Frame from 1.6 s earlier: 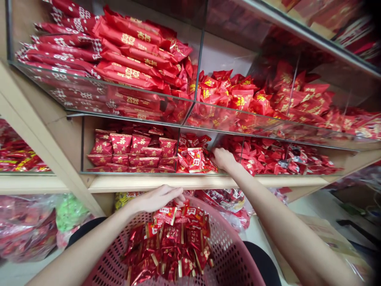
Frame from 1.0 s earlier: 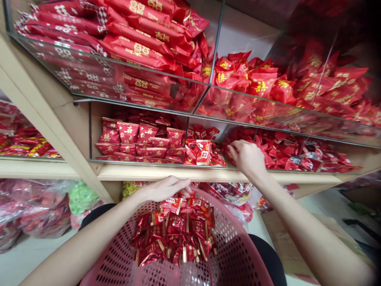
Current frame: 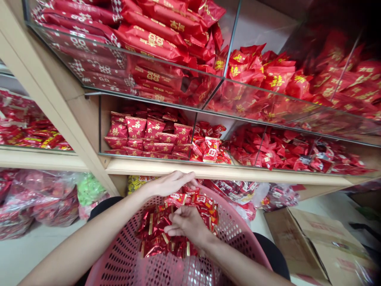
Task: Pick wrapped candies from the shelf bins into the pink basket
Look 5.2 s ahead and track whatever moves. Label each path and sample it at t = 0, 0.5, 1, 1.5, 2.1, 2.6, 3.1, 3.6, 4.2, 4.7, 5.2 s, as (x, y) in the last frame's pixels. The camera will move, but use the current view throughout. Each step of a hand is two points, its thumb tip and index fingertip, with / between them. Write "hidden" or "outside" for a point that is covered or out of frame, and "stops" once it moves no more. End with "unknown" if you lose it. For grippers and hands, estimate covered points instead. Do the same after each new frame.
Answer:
pink perforated plastic basket: (179, 245) (177, 246) (174, 243) (182, 234) (186, 223) (187, 225) (183, 244) (181, 244) (181, 243) (184, 234) (190, 222)
dark red gold-edged candy: hidden hidden hidden hidden hidden hidden (236, 145) (230, 185) (215, 217) hidden hidden
left hand: (195, 173)/(200, 187) (196, 175)/(200, 188) (195, 175)/(199, 188) (194, 175)/(197, 188) (193, 175)/(196, 187) (192, 175)/(195, 187) (194, 175)/(197, 189) (195, 174)/(197, 189) (195, 177)/(198, 189) (199, 195)/(196, 201) (199, 193)/(197, 198)
right hand: (167, 211)/(174, 218) (162, 218)/(171, 228) (181, 203)/(191, 218) (229, 141)/(227, 140) (218, 148)/(218, 143) (221, 146)/(222, 145) (245, 143)/(239, 144) (247, 195)/(244, 198) (211, 216)/(214, 222) (229, 180)/(232, 194) (218, 146)/(215, 139)

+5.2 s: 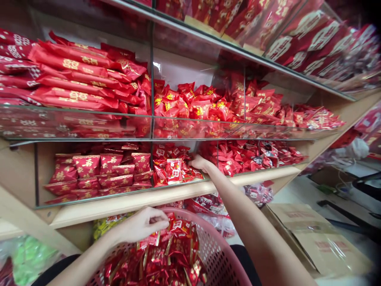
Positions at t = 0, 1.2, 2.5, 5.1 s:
pink perforated plastic basket: (162, 264) (160, 254) outside (163, 250)
dark red gold-edged candy: hidden (188, 156) (185, 221) hidden
left hand: (169, 223)/(170, 229) (169, 222)/(168, 230) (168, 219)/(163, 232) (165, 213)/(163, 229)
right hand: (188, 164)/(184, 158) (189, 160)/(185, 151) (194, 234)/(183, 214) (186, 146)/(183, 151)

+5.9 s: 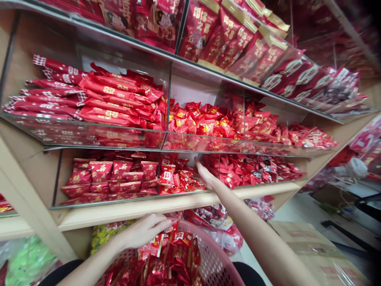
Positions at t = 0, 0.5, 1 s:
pink perforated plastic basket: (164, 259) (162, 259) outside

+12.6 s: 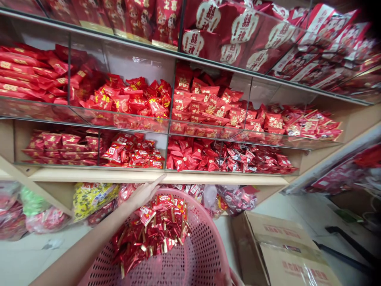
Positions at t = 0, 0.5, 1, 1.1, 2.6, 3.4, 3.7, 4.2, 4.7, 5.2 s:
pink perforated plastic basket: (158, 246) (166, 237) (169, 231) (168, 231) (169, 246) (169, 248) (168, 250) (169, 251) (170, 245) (173, 242)
bright red candy packet: hidden hidden hidden hidden (197, 231) (195, 244) (194, 248) (193, 250) (194, 253) (196, 250)

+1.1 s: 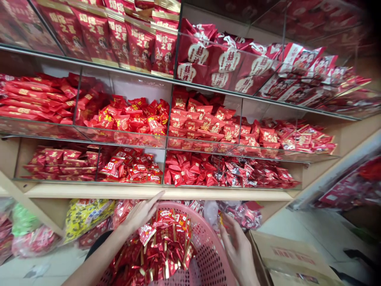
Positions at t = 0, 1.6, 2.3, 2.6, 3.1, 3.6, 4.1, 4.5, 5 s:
pink perforated plastic basket: (166, 254) (166, 273) (165, 276) (165, 278) (166, 280) (167, 272) (171, 269) (170, 269) (171, 272)
bright red candy packet: hidden (196, 255) (195, 271) (194, 276) (193, 279) (194, 283) (196, 279) stops
right hand: (225, 234)/(226, 220) (208, 243)/(204, 250) (206, 276)/(198, 272) outside outside/(200, 281) (206, 276)/(199, 275) (193, 169)/(202, 172) (191, 167)/(201, 170) (194, 169)/(201, 177)

